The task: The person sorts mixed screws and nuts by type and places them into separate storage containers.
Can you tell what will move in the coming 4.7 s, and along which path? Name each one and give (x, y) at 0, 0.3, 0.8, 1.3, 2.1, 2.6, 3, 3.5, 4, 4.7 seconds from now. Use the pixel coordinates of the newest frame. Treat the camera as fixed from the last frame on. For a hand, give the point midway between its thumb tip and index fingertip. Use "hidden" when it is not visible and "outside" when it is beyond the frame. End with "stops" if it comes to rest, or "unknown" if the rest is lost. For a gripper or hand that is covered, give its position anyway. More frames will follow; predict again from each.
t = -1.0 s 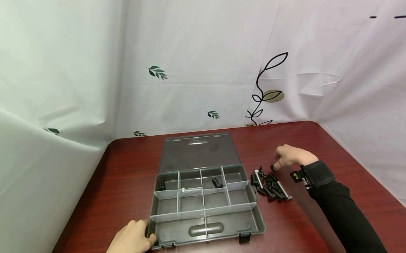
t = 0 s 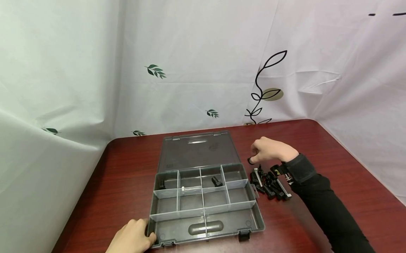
short black hex bolt: (251, 161) (244, 162) (234, 163) (224, 166) (211, 172) (207, 181) stops
right hand: (253, 162) (246, 162) (236, 163) (226, 165) (211, 170) (203, 169) (206, 166) (225, 159) (244, 159) (250, 178)

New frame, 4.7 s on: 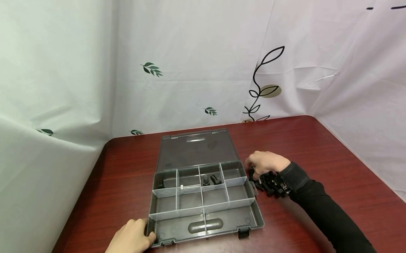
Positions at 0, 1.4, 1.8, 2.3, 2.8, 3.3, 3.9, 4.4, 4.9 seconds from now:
black hex bolt: (251, 174) (251, 170) (251, 166) (246, 163) (236, 164) (226, 167) (218, 170) (213, 172) (209, 177)
right hand: (249, 175) (249, 173) (248, 167) (243, 166) (231, 166) (222, 169) (214, 173) (208, 175) (203, 171)

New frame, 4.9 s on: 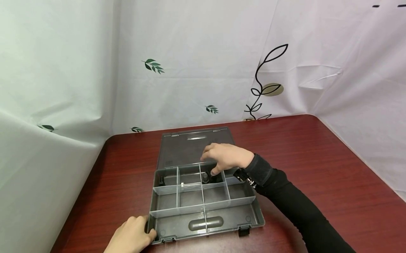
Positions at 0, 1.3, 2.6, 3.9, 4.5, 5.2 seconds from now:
long silver hex bolt: (259, 176) (259, 176) (259, 176) (258, 174) (258, 174) (257, 165)
right hand: (204, 170) (225, 162) (255, 168) (255, 177) (255, 177) (254, 166)

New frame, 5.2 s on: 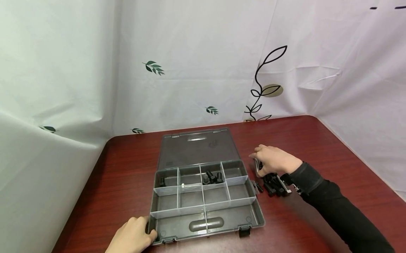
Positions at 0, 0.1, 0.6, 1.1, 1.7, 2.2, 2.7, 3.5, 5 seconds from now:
long silver hex bolt: (257, 166) (255, 164) (249, 160) (240, 162) (228, 162) (222, 165) (211, 169) (197, 174) (192, 178)
right hand: (254, 167) (253, 166) (245, 163) (235, 163) (222, 165) (216, 166) (205, 170) (190, 177) (189, 172)

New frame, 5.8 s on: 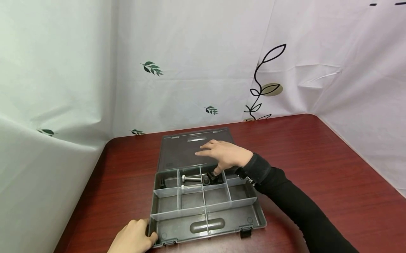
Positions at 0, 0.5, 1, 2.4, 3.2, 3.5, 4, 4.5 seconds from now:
small black eye screw: hidden hidden hidden hidden (260, 165) (260, 165) (260, 165) (259, 155)
right hand: (202, 166) (210, 161) (218, 158) (253, 163) (256, 169) (257, 169) (258, 168) (258, 160)

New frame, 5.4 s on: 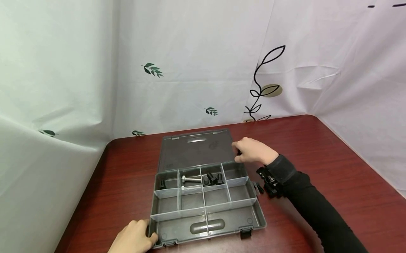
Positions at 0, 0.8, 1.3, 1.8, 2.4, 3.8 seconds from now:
small black eye screw: (239, 153) (213, 161) (200, 168) (184, 179) (167, 190) (175, 203)
right hand: (236, 158) (210, 166) (197, 173) (180, 183) (163, 195) (191, 174)

